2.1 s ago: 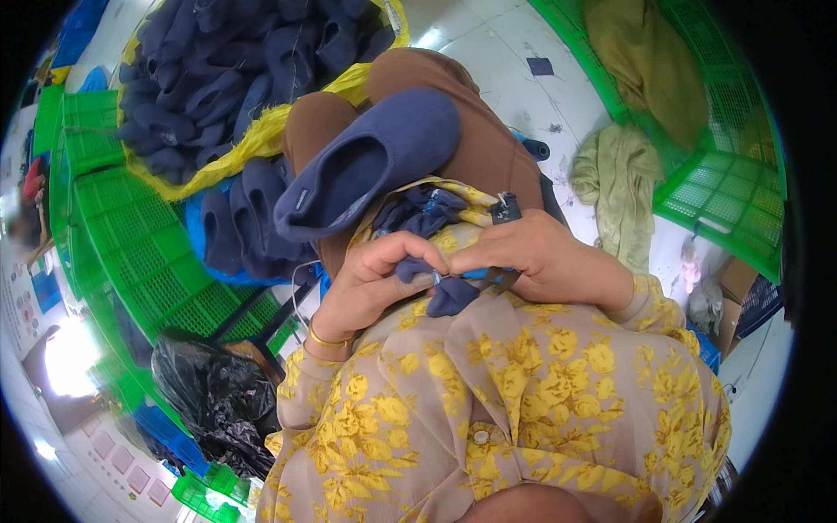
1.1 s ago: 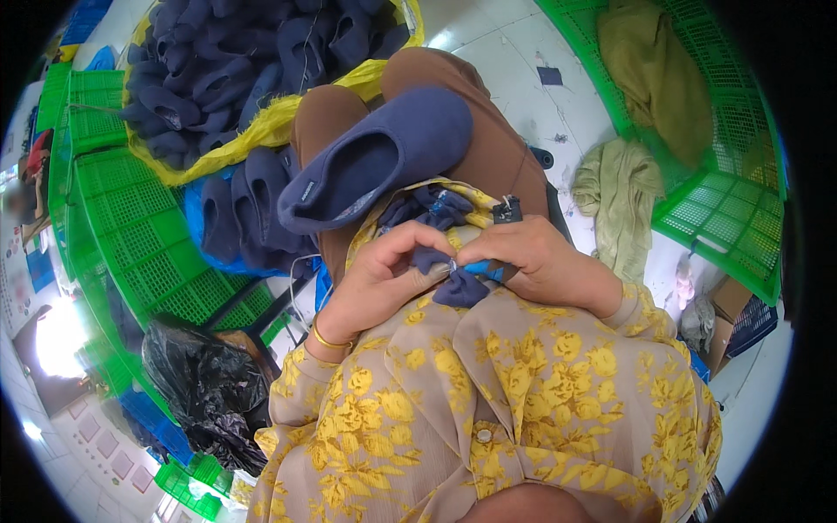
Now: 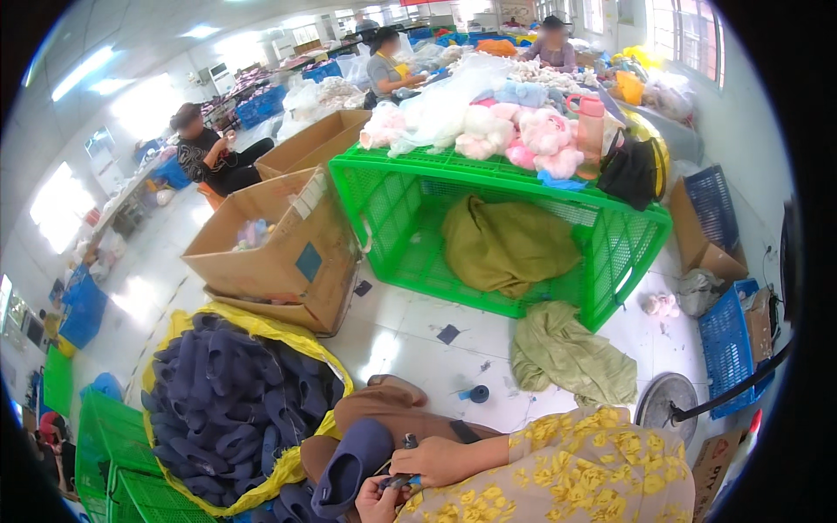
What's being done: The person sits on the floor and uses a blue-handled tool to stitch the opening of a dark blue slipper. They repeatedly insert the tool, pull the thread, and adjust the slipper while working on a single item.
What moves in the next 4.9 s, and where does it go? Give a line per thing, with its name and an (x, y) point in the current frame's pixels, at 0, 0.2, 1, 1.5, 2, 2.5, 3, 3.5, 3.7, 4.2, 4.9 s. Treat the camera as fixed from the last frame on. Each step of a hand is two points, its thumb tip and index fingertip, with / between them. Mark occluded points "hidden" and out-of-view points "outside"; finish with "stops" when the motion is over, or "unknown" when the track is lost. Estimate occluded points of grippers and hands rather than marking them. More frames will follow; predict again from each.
dark blue fabric bow: (396, 485) (399, 488) (375, 479) (394, 460) (373, 443) (381, 452) (381, 457) stops
dark thread snips: (411, 460) (413, 464) (542, 185) (446, 383) (400, 429) (408, 436) (410, 444) (416, 444) (415, 448) stops
sewing needle with thread: hidden hidden hidden hidden (378, 441) (386, 451) (385, 453) (384, 456) stops
left hand: (392, 480)/(392, 477) (398, 483)/(398, 479) (367, 481)/(373, 488) (386, 463)/(389, 473) (359, 462)/(367, 459) (374, 464)/(380, 462) (376, 455)/(380, 465) (373, 464)/(378, 456) (372, 466)/(376, 459) (370, 463)/(371, 461) (374, 464)/(377, 456)
right hand: (411, 480)/(397, 473) (415, 480)/(396, 479) (540, 177)/(532, 176) (439, 399)/(420, 382) (394, 445)/(381, 439) (398, 454)/(395, 449) (405, 460)/(394, 454) (404, 460)/(396, 454) (410, 464)/(393, 458) stops

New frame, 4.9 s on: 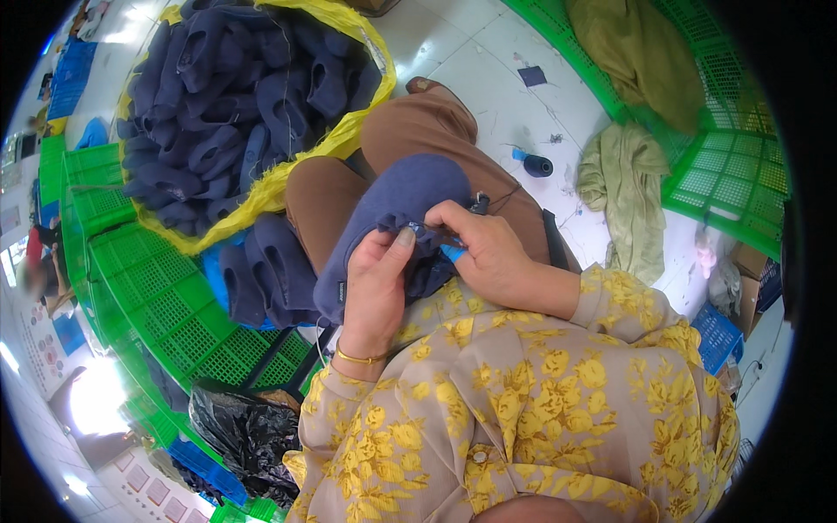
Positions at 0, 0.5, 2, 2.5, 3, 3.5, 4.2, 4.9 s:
dark blue slipper: (382, 213) (380, 214) (378, 221) (382, 227) (380, 227) (376, 235) (372, 225) (371, 229)
dark blue fabric bow: (413, 229) (414, 231) (419, 242) (423, 249) (427, 245) (431, 241) (446, 227) hidden
dark thread snips: (468, 226) (468, 227) (711, 63) (485, 243) (470, 242) (467, 240) (473, 195) (465, 209)
sewing needle with thread: (426, 228) (426, 230) hidden (433, 244) hidden hidden hidden hidden
left hand: (408, 233)/(416, 219) (407, 231)/(416, 221) (414, 243)/(420, 230) (416, 250)/(424, 235) (423, 248)/(423, 243) (432, 251)/(423, 253) (422, 233)/(430, 236) (434, 226)/(440, 239)
right hand: (449, 248)/(434, 224) (445, 244)/(437, 228) (659, 59)/(656, 53) (483, 257)/(449, 239) (471, 261)/(460, 248) (469, 257)/(466, 250) (479, 210)/(445, 209) (453, 223)/(463, 207)

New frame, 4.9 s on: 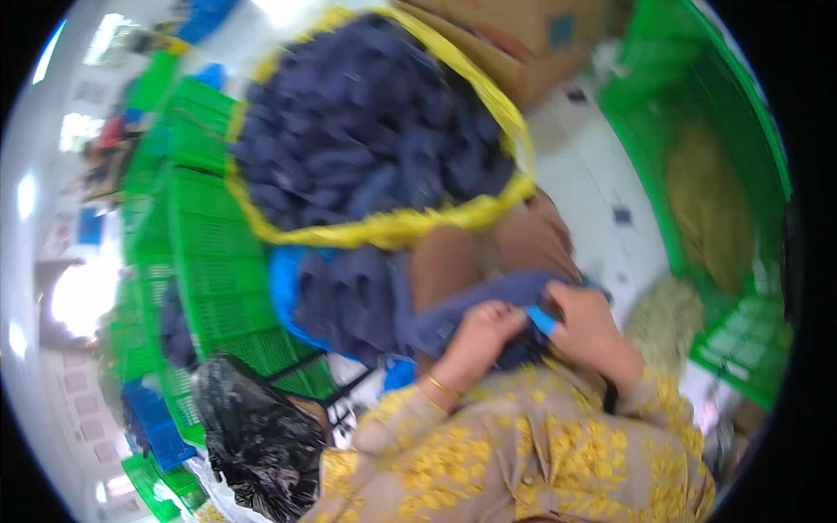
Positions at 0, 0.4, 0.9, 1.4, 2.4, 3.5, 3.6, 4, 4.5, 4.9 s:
dark blue slipper: (477, 297) (474, 296) (477, 294) (459, 306) (472, 298) (471, 302) (472, 302) (474, 302) stops
dark thread snips: (555, 309) (548, 293) (561, 293) hidden hidden (522, 337) stops
left hand: (526, 313)/(526, 325) (528, 305)/(533, 307) (528, 312)/(532, 309) (529, 314)/(526, 309) (468, 355)/(469, 335) (469, 365)/(467, 352) stops
right hand: (543, 316)/(553, 307) (548, 306)/(541, 278) (548, 318)/(533, 307) (526, 305)/(524, 298) (721, 182)/(716, 167) (528, 351)/(498, 344) (528, 353)/(498, 346) (524, 349)/(493, 347) stops

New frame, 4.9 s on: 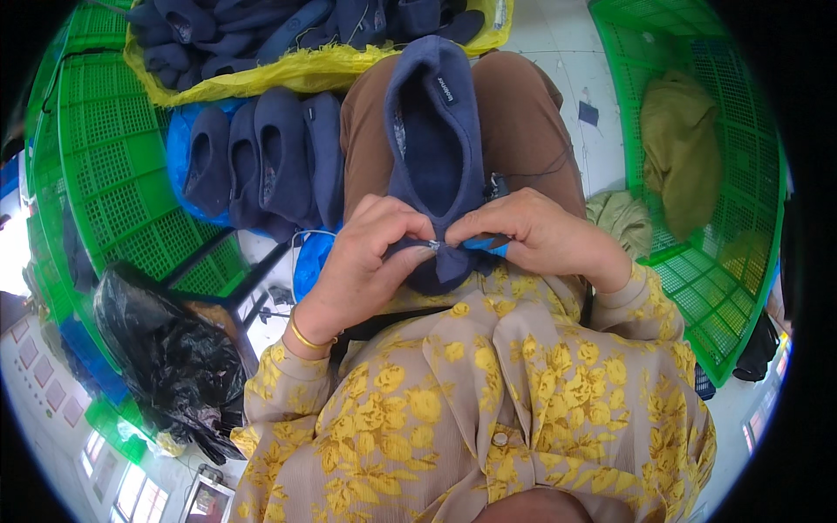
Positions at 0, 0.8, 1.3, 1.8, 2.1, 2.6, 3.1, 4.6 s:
dark thread snips: (492, 225) (479, 226) (510, 234) (514, 231) (684, 170) (508, 236) (491, 230) (449, 219)
right hand: (498, 240)/(452, 235) (476, 251)/(447, 228) (464, 256)/(459, 250) (491, 243)/(475, 228) (679, 152)/(677, 129) (494, 252)/(473, 233) (485, 250)/(477, 241) (443, 222)/(426, 223)

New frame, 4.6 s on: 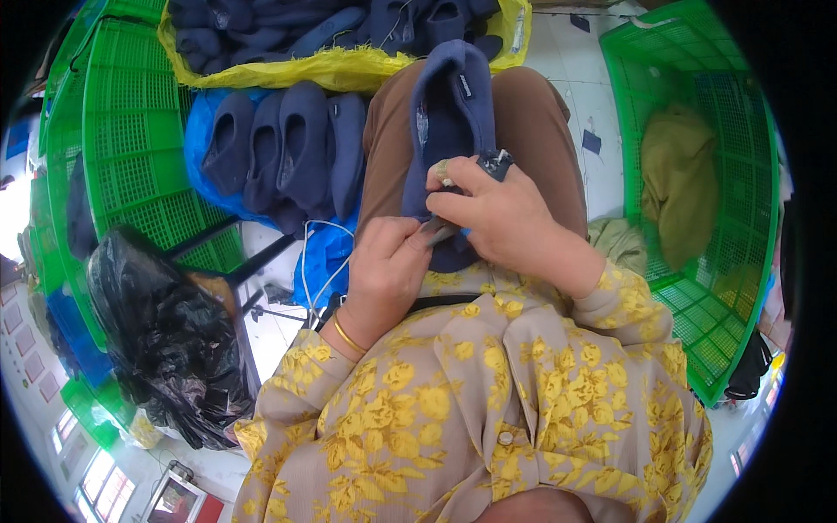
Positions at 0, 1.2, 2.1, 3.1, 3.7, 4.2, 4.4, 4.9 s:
dark blue slipper: (450, 146) (450, 158) (453, 157) (464, 161) (458, 151) (455, 140) (446, 121) (460, 150)
dark blue fabric bow: hidden (447, 224) (450, 228) (463, 229) (462, 235) (460, 229) (459, 227) (469, 209)
dark thread snips: (464, 203) (500, 234) (493, 241) (492, 237) (482, 234) (463, 217) (512, 164) (600, 185)
sewing needle with thread: hidden (456, 230) (453, 233) hidden hidden hidden hidden (535, 202)
left hand: (427, 243)/(433, 229) (434, 235)/(430, 228) (433, 247)/(431, 234) (445, 249)/(447, 232) (443, 250)/(451, 234) (438, 251)/(440, 240) (445, 248)/(444, 237) (425, 192)/(428, 178)
right hand: (458, 206)/(443, 203) (494, 252)/(471, 235) (482, 260)/(472, 239) (473, 246)/(469, 231) (462, 245)/(450, 219) (455, 222)/(443, 218) (464, 170)/(460, 157) (554, 180)/(548, 165)

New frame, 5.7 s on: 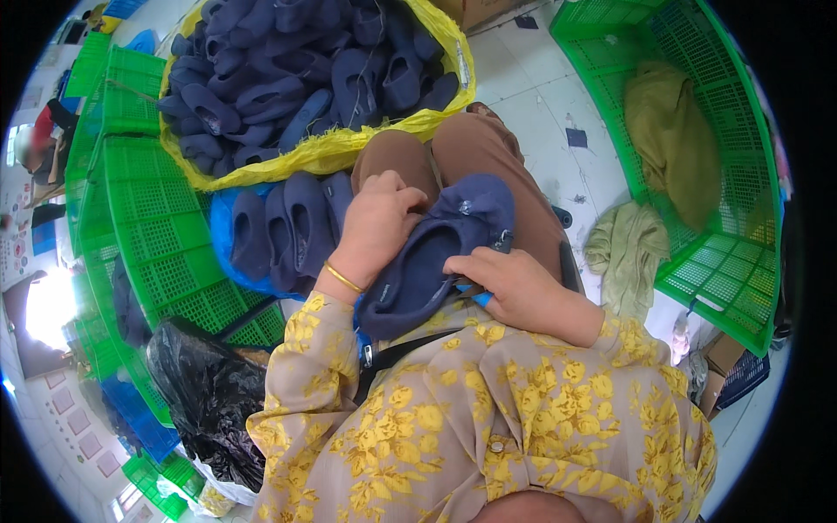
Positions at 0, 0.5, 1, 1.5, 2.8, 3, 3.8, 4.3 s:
dark blue slipper: (435, 255) (433, 239) (440, 229) (440, 229) (440, 229) (440, 229) (447, 229) (463, 231)
dark blue fabric bow: (466, 208) (453, 192) (457, 184) (457, 184) (457, 184) (457, 184) (457, 183) (478, 188)
dark thread snips: (484, 268) (480, 246) (644, 187) (648, 210) (615, 263) (611, 268) (644, 318) (577, 224)
left hand: (417, 211)/(420, 200) (346, 166)/(351, 164) (368, 172)/(373, 176) (361, 200)/(350, 179) (358, 159)/(368, 119) (339, 160)/(354, 129) (436, 186)/(429, 191) (457, 190)/(454, 193)
right hand: (487, 293)/(450, 267) (475, 270)/(454, 256) (639, 172)/(630, 166) (640, 198)/(634, 191) (613, 243)/(607, 242) (607, 249)/(601, 248) (640, 301)/(644, 308) (552, 222)/(553, 207)

